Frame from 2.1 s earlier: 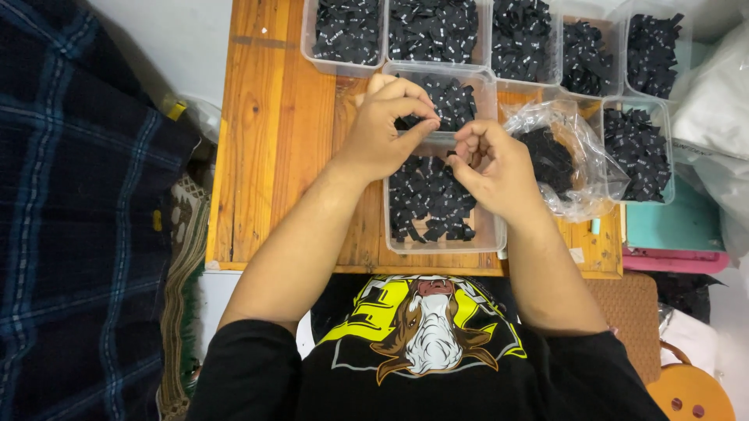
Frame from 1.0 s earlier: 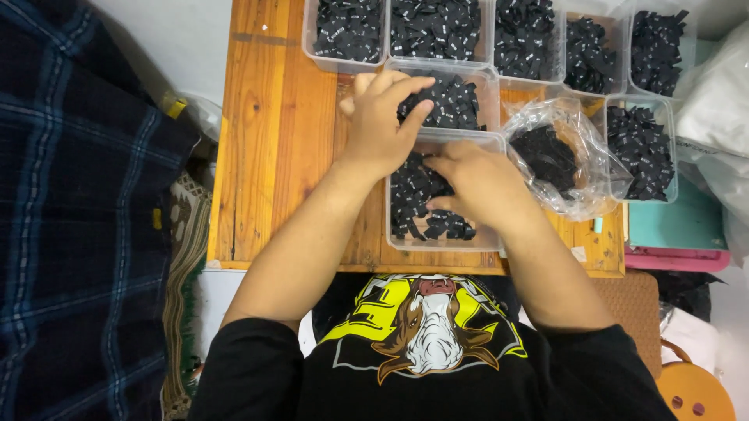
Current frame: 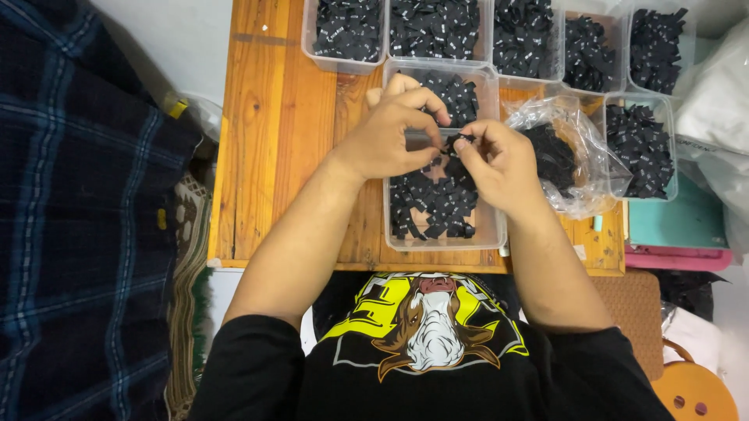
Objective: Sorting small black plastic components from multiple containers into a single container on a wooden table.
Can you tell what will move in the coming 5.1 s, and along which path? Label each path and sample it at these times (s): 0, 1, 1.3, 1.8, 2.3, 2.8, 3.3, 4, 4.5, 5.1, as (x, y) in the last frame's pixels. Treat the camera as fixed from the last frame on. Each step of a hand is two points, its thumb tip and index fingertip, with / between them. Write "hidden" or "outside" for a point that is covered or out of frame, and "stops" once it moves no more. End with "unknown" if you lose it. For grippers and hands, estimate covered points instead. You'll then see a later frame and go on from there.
small bunch of black labels: (460, 141) (461, 140) (457, 144) (457, 144) (451, 147) (451, 141) (447, 151) hidden hidden hidden
left hand: (439, 151)/(432, 156) (436, 128)/(428, 134) (426, 103)/(421, 114) (449, 139)/(435, 135) (436, 124)/(427, 131) (442, 144)/(437, 145) (437, 125)/(434, 131) (517, 128)/(504, 139) (538, 113)/(563, 112) (446, 147)/(453, 141)
right hand: (461, 142)/(462, 141) (458, 142)/(461, 144) (456, 147)/(458, 149) (452, 148)/(454, 151) (449, 152)/(452, 155) (452, 144)/(453, 146) (446, 154)/(445, 151) (438, 166)/(443, 153) (442, 167)/(442, 156) (455, 146)/(454, 142)

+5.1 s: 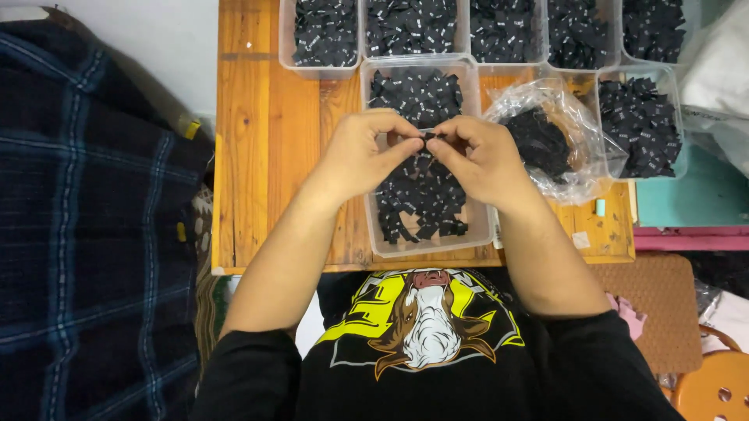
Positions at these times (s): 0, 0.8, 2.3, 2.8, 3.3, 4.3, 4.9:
small black label: (426, 137) (406, 139) hidden hidden hidden hidden hidden
small black label: hidden hidden hidden (423, 163) (415, 145) (400, 136) hidden
left hand: (419, 143)/(425, 137) (406, 140)/(410, 135) (385, 92)/(396, 86) (397, 119)/(401, 123) (404, 144)/(403, 145) (392, 134)/(389, 137) (382, 103)/(391, 97)
right hand: (431, 140)/(432, 136) (417, 160)/(431, 135) (423, 184)/(422, 157) (422, 167)/(414, 159) (434, 151)/(428, 149) (420, 152)/(420, 132) (424, 208)/(410, 171)

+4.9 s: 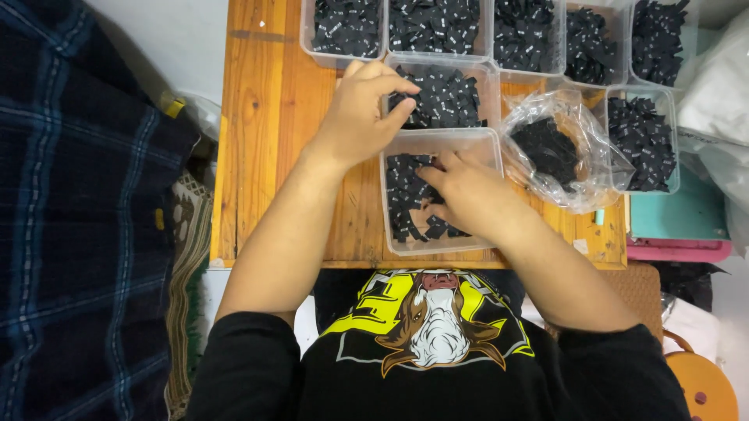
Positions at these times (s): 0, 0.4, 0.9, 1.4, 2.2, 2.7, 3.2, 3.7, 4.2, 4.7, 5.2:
clear plastic tub with a few black labels: (442, 192) (442, 192) (442, 192) (442, 192) (444, 193) (441, 219) (440, 218) (446, 220) (444, 210) (447, 193) (440, 185)
left hand: (411, 102)/(419, 95) (419, 109)/(423, 108) (394, 78)/(404, 73) (391, 74)/(402, 71) (383, 115)/(397, 84) (399, 137)/(390, 122) (400, 127)/(383, 116) (400, 114)/(384, 103) (401, 130)/(397, 94) (390, 107)/(387, 94) (391, 107)/(370, 114)
right hand: (435, 210)/(423, 172) (436, 201)/(429, 173) (540, 400)/(605, 391) (466, 278)/(465, 251) (419, 236)/(403, 184) (410, 264)/(395, 210) (426, 252)/(411, 201) (457, 241)/(406, 209) (468, 215)/(442, 216) (447, 199)/(426, 180) (425, 224)/(401, 197)

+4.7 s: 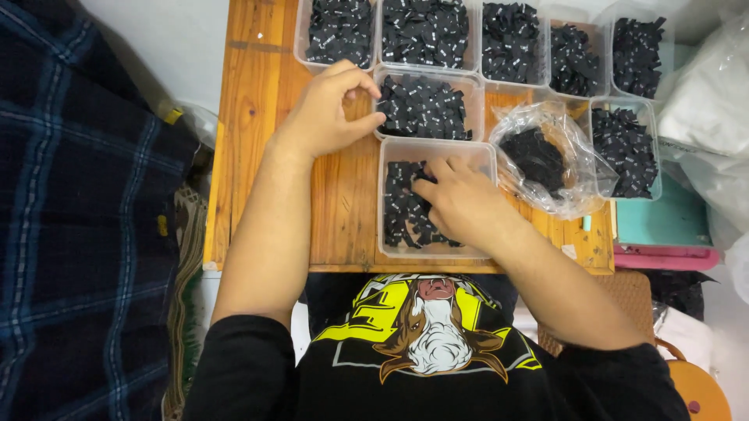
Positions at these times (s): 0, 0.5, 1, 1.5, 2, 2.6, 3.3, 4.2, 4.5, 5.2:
left hand: (381, 116)/(378, 103) (382, 116)/(362, 122) (390, 125)/(358, 129) (388, 147)/(363, 139) (382, 145)/(381, 133) (386, 139)/(396, 140) (390, 138)/(391, 144) (383, 138)/(387, 142) stops
right hand: (437, 204)/(417, 186) (416, 229)/(393, 203) (431, 208)/(413, 211) (456, 229)/(413, 204) (443, 213)/(415, 194) (414, 223)/(398, 202) (442, 201)/(430, 165) (441, 190)/(436, 155) (435, 195)/(417, 158) (465, 194)/(468, 177)

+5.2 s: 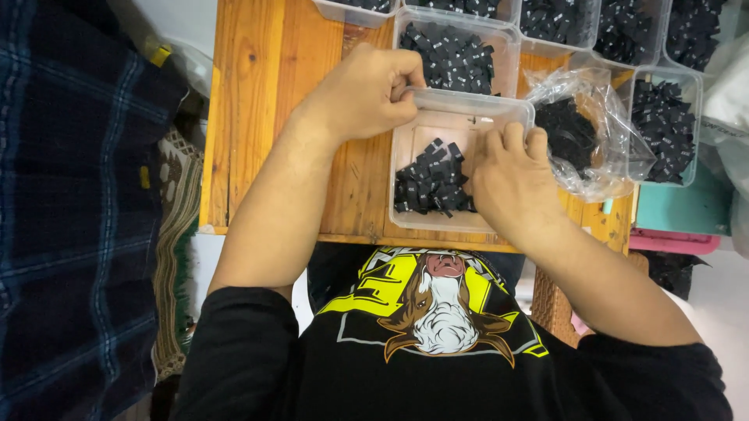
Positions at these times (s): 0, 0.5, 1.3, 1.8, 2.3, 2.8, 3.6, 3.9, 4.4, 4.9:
clear plastic tub with a few black labels: (460, 161) (450, 174) (450, 172) (451, 166) (450, 167) (448, 168) (451, 165) stops
right hand: (488, 167)/(493, 148) (458, 170)/(468, 134) (476, 195)/(452, 189) (489, 198)/(465, 192) (451, 205)/(448, 178) (448, 207)/(428, 163) (465, 203)/(474, 186) (481, 174)/(472, 176) (410, 194)/(401, 184) (403, 212)/(397, 216)

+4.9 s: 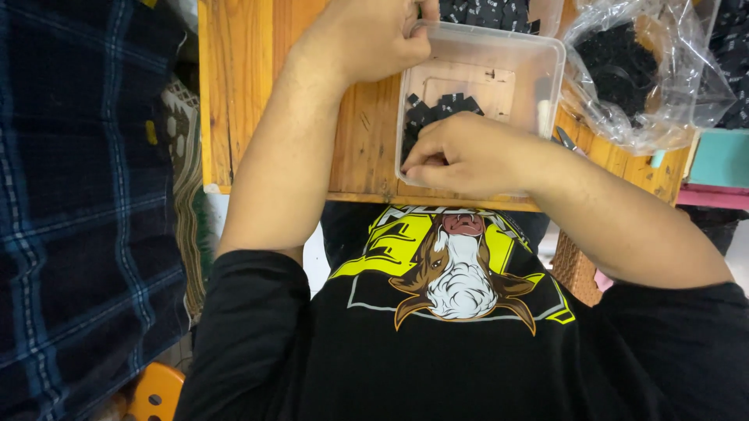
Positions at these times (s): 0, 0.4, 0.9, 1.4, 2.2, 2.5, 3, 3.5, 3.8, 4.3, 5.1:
small bunch of black labels: hidden hidden hidden hidden hidden hidden hidden hidden (446, 108) (475, 102) (469, 97)
left hand: (409, 37)/(422, 31) (408, 40)/(419, 37) (411, 36)/(421, 36) (413, 37)/(421, 41) (512, 100)/(509, 19) (522, 140)/(528, 75) (514, 75)/(526, 24) (474, 40)/(492, 36) (470, 63)/(479, 61) (446, 123)/(439, 100) (450, 110)/(448, 97)
right hand: (415, 171)/(409, 176) (421, 162)/(422, 171) (458, 108)/(439, 99) (494, 163)/(431, 101) (440, 164)/(439, 98) (415, 174)/(435, 101) (440, 132)/(442, 89) (443, 162)/(420, 122) (453, 138)/(448, 129) (467, 111)/(462, 94) (462, 112)/(460, 96)

